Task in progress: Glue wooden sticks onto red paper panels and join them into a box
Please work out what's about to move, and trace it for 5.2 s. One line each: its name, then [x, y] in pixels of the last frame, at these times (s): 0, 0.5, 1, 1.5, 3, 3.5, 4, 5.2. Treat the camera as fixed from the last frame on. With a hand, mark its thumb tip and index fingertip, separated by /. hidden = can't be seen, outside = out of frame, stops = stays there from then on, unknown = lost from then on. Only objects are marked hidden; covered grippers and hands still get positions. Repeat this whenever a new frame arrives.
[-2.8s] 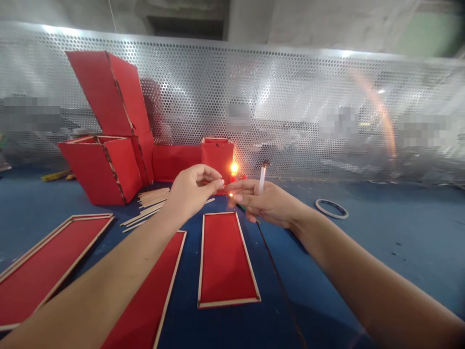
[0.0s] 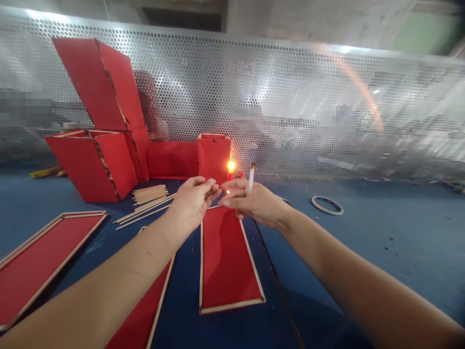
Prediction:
white glue stick with burnt tip: [251, 180] [267, 173] [260, 176] [258, 182] stops
red paper panel with stick frame: [228, 258] [230, 260] [228, 261] [224, 259] [229, 245] [230, 245] [228, 242] [234, 241]
left hand: [208, 169]/[209, 170] [235, 199]/[227, 189] [243, 208]/[244, 196] [233, 198]/[239, 195] [195, 206]/[194, 200] [195, 191]/[192, 196] [204, 176]/[205, 180] [266, 255]/[266, 269]
right hand: [220, 204]/[221, 190] [233, 190]/[234, 183] [226, 197]/[228, 193] [235, 192]/[240, 198] [233, 201]/[248, 203] [235, 202]/[248, 203] stops

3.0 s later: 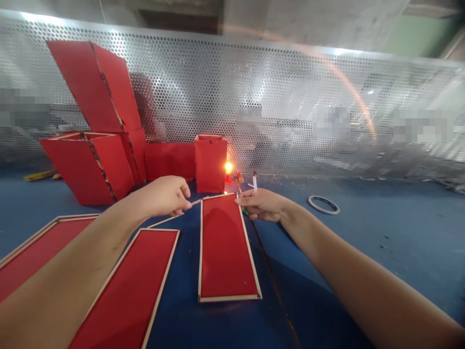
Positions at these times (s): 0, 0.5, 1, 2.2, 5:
white glue stick with burnt tip: [255, 184] [256, 184] [255, 185] [257, 186] [274, 226]
red paper panel with stick frame: [226, 246] [227, 246] [224, 243] [229, 243] [46, 255]
left hand: [191, 207]/[191, 201] [192, 192]/[189, 197] [201, 178]/[202, 181] [262, 255]/[261, 269] unknown
right hand: [230, 202]/[245, 203] [232, 202]/[245, 204] [232, 202]/[244, 204] [234, 202]/[245, 204] [248, 241]/[251, 248]

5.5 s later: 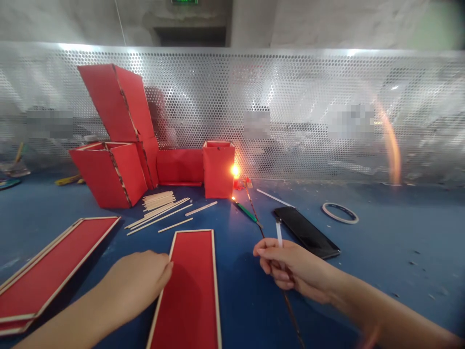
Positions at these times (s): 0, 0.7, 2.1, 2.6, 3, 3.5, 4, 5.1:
white glue stick with burnt tip: [280, 236] [286, 235] [282, 236] [259, 178] [254, 175] [250, 173] [247, 170] [245, 172]
red paper panel with stick frame: [189, 290] [228, 271] stops
left hand: [172, 262]/[169, 250] [204, 220]/[212, 216] unknown
right hand: [255, 252]/[259, 255] [264, 249]/[269, 242] [266, 259]/[267, 250] [255, 184]/[252, 189] unknown

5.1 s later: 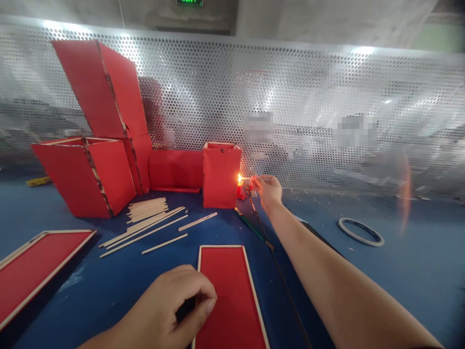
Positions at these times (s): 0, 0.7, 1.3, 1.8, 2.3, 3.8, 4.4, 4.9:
white glue stick with burnt tip: [250, 179] [249, 180] [250, 181] [250, 180] [250, 180] [207, 224] [209, 225] [205, 230]
left hand: [209, 296]/[209, 314] [208, 295]/[209, 311] [208, 297]/[208, 313] [208, 296]/[209, 313] [209, 297]/[208, 313] [251, 315]/[254, 291] [248, 344]/[256, 288] outside/[254, 290]
right hand: [259, 172]/[258, 171] [259, 172]/[259, 171] [261, 173]/[260, 172] [261, 173]/[260, 172] [260, 173]/[259, 172] [208, 218]/[209, 212] [209, 224]/[205, 218] [201, 231]/[195, 229]

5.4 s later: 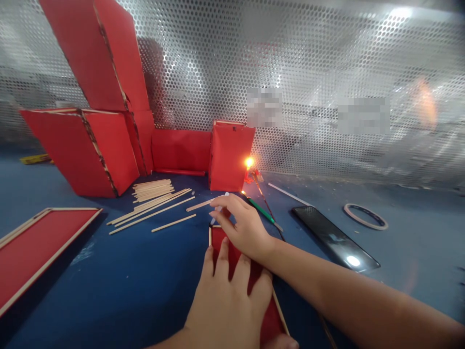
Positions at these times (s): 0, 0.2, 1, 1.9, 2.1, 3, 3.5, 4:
white glue stick with burnt tip: [219, 210] [219, 210] [225, 204] [225, 206] [226, 202] stops
right hand: [215, 211]/[207, 209] [214, 212]/[208, 210] [219, 204]/[221, 185] [220, 205]/[224, 185] [221, 203]/[225, 184] [222, 204]/[228, 188] [222, 204]/[228, 190] [222, 196]/[234, 186]

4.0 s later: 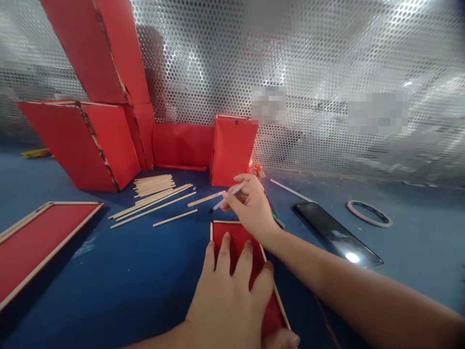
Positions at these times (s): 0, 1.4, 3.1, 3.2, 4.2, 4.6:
white glue stick with burnt tip: [228, 196] [262, 156] [279, 146] [305, 127] hidden hidden
left hand: [294, 345]/[269, 264] [253, 283]/[270, 264] [271, 310]/[271, 264] [274, 301]/[273, 265] outside/[273, 271] outside/[272, 269]
right hand: [224, 192]/[236, 182] [271, 151]/[273, 153] [288, 136]/[284, 138] [309, 129]/[307, 129] unknown

